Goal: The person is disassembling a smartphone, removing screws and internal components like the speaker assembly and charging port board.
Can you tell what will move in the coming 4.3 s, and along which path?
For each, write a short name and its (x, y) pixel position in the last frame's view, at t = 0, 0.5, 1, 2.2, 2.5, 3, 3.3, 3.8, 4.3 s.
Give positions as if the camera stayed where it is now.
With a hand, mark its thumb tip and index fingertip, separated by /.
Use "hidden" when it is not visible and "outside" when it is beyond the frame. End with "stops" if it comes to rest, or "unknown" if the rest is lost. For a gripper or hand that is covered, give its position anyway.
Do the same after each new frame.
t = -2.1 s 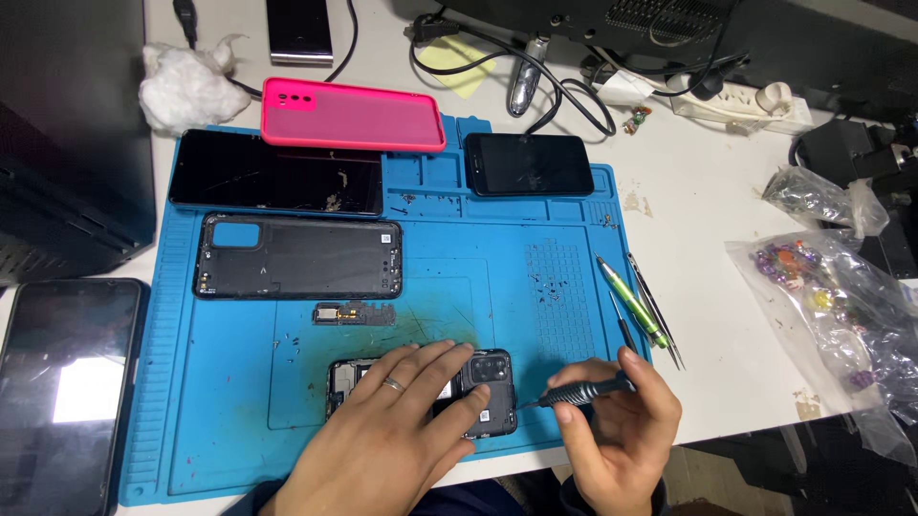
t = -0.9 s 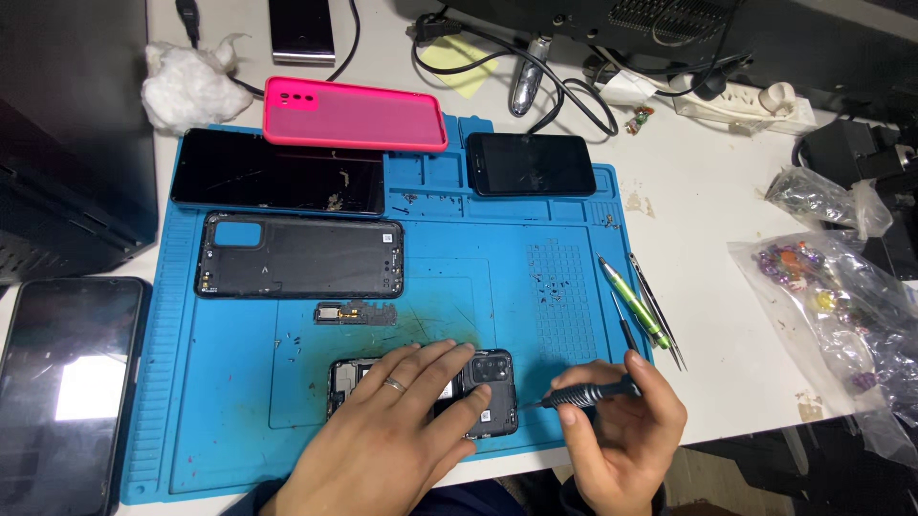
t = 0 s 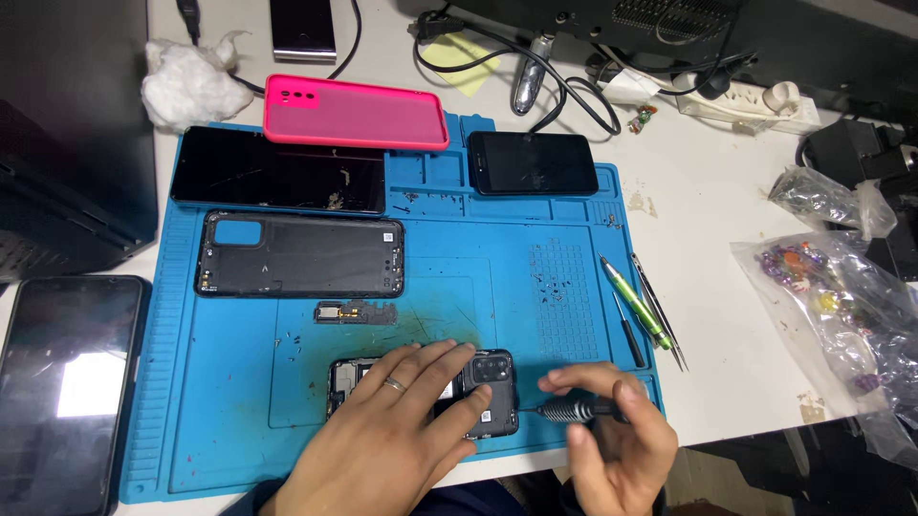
gray precision screwdriver: (571, 410) (578, 400) (569, 352) (576, 366) (577, 383) (567, 409) (566, 408) (567, 408) (572, 400)
right hand: (585, 418)/(625, 383) (565, 411)/(633, 372) (559, 366)/(596, 291) (568, 383)/(608, 311) (571, 401)/(625, 336) (579, 420)/(619, 382) (573, 415)/(609, 379) (568, 421)/(616, 385) (581, 415)/(625, 368)

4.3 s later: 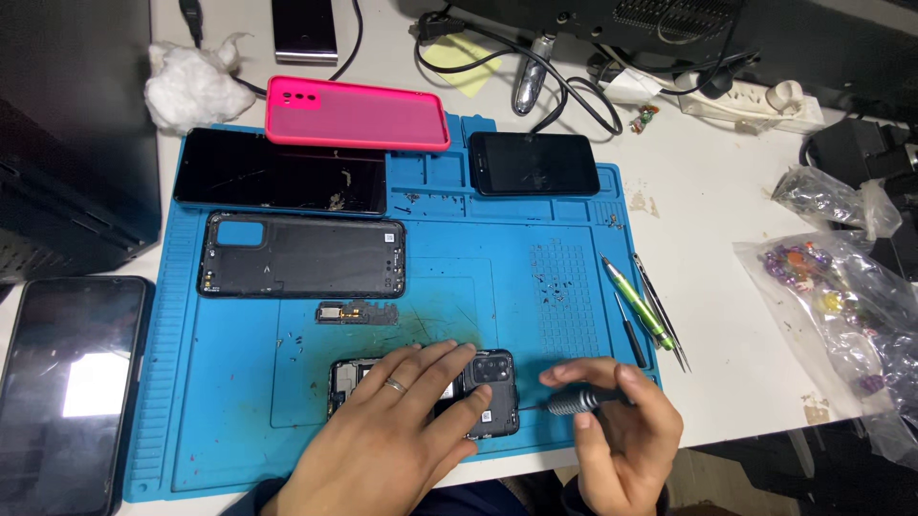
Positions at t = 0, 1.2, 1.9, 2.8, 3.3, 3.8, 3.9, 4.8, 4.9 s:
gray precision screwdriver: (572, 401) (591, 375) (580, 356) (581, 358) (576, 353) (576, 352) (576, 352) (581, 369) (583, 405)
left hand: (476, 446)/(485, 392) (490, 462)/(520, 415) (486, 462)/(527, 414) (486, 461)/(522, 419) (484, 470)/(532, 416) (484, 458)/(521, 413) (485, 458)/(523, 416) (487, 458)/(518, 417) (484, 455)/(516, 417)
right hand: (581, 416)/(626, 368) (573, 388)/(628, 323) (573, 368)/(603, 303) (573, 369)/(609, 303) (570, 364)/(598, 298) (569, 364)/(598, 298) (570, 364)/(599, 297) (570, 385)/(610, 314) (574, 410)/(620, 349)

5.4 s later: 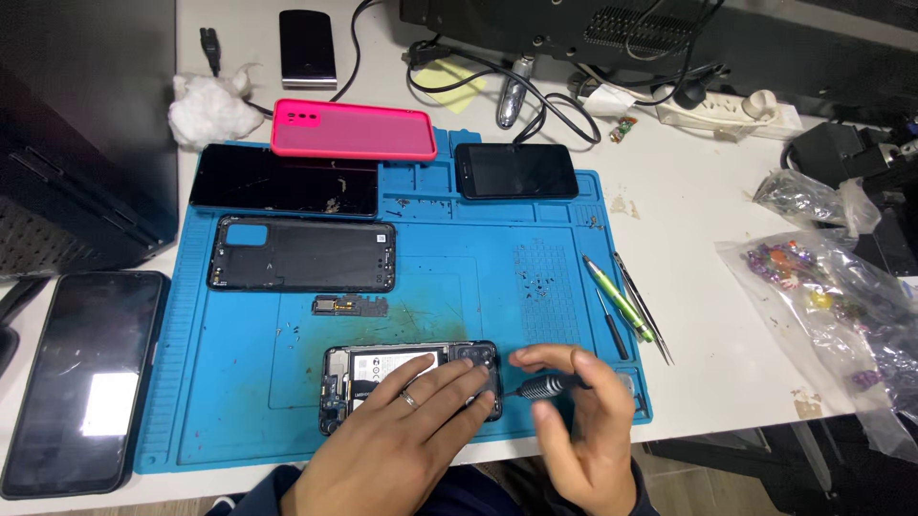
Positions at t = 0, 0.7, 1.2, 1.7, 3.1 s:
gray precision screwdriver: (541, 387) (556, 366) (559, 349) (592, 342) (608, 341)
left hand: (461, 437)/(493, 399) (462, 439)/(493, 402) (473, 441)/(502, 397) (509, 410)/(502, 394) (466, 299)/(460, 298)
right hand: (548, 400)/(576, 355) (544, 382)/(599, 320) (543, 367)/(590, 296) (578, 354)/(630, 295) (599, 349)/(662, 297)

